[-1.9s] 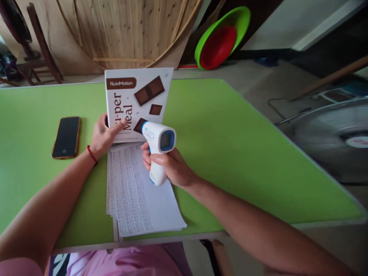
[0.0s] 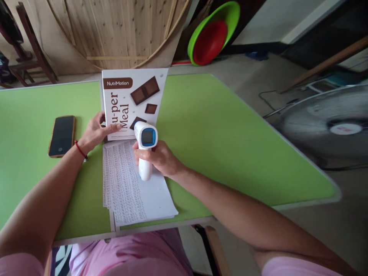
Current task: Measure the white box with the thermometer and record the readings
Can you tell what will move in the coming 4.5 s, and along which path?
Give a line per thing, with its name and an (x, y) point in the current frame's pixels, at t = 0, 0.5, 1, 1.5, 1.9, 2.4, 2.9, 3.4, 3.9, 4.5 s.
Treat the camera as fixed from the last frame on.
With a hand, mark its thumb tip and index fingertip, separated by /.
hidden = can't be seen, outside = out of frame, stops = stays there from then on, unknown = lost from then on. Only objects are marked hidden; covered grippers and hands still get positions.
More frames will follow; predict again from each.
white Su-per Meal box: (132, 103) (118, 96) stops
white and blue infrared thermometer: (145, 146) (161, 134) (173, 121) (179, 130) (181, 133) stops
black pen: (165, 157) (165, 157) (165, 157) (165, 157) (165, 157) (164, 147) (155, 151) (172, 140) (164, 138) (162, 136)
stack of white record sheets: (136, 186) (136, 186) (136, 186) (136, 186) (136, 186) (137, 180) (140, 179) (144, 176) stops
left hand: (123, 126)/(118, 117) (112, 121)/(102, 109) unknown
right hand: (133, 153)/(136, 152) (148, 141)/(158, 145) (163, 130)/(171, 129) (171, 135)/(180, 136) (161, 134)/(166, 130) (165, 132)/(156, 132) (158, 134)/(160, 123) (151, 134)/(153, 133) (149, 138)/(151, 136) (147, 138)/(151, 139)

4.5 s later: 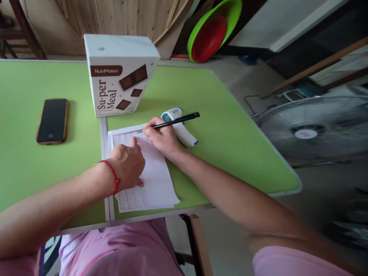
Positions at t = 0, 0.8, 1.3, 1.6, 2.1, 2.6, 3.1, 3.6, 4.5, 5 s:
black pen: (170, 123) (166, 129) (165, 129) (167, 128) (168, 128) stops
left hand: (142, 184)/(136, 153) (143, 181)/(137, 147) (143, 181)/(136, 148) (144, 181)/(137, 149) (143, 181)/(137, 147) stops

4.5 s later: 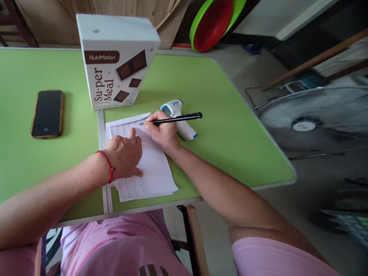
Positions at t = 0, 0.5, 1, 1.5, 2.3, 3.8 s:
black pen: (171, 119) (169, 120) (169, 120) (169, 119) (170, 119) (160, 166)
left hand: (141, 174)/(135, 139) (141, 174)/(135, 139) (141, 174)/(135, 139) (141, 174)/(135, 138) (141, 174)/(135, 138) (101, 107)/(89, 81)
right hand: (147, 121)/(147, 125) (145, 122)/(146, 125) (144, 122)/(146, 124) (145, 123)/(147, 125) (145, 123)/(147, 126) (163, 119)/(178, 107)

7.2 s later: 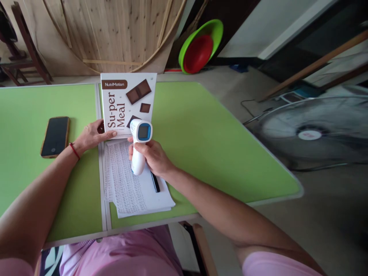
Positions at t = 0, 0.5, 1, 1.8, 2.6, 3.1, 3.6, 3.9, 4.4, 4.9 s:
white Su-per Meal box: (128, 105) (129, 105) (110, 99) (113, 98) stops
white and blue infrared thermometer: (140, 143) (140, 143) (166, 124) (167, 134) stops
black pen: (155, 181) (155, 181) (155, 181) (155, 181) (170, 138) (161, 138) (156, 142) stops
left hand: (116, 134)/(110, 129) (116, 135)/(109, 128) (102, 126)/(96, 115) (153, 209)/(142, 175) (153, 197)/(138, 158) stops
right hand: (133, 143)/(130, 143) (132, 146)/(130, 145) (159, 130)/(164, 130) (147, 146)/(155, 146) (149, 133)/(143, 135) (141, 141)/(142, 140) (139, 142)/(142, 146) stops

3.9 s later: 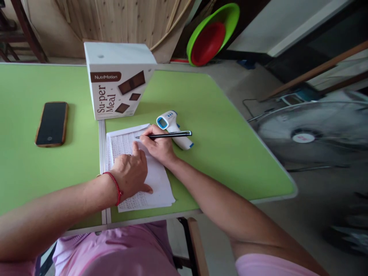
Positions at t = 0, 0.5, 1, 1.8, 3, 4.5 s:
right hand: (142, 135)/(145, 139) (142, 135)/(145, 140) (143, 135)/(146, 139) (143, 134)/(147, 138) (147, 134)/(150, 138) (148, 129)/(146, 130)

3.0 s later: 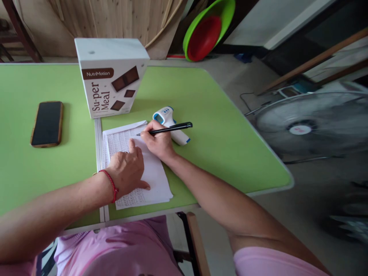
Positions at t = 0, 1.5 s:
right hand: (143, 132)/(146, 135) (144, 127)/(142, 128)

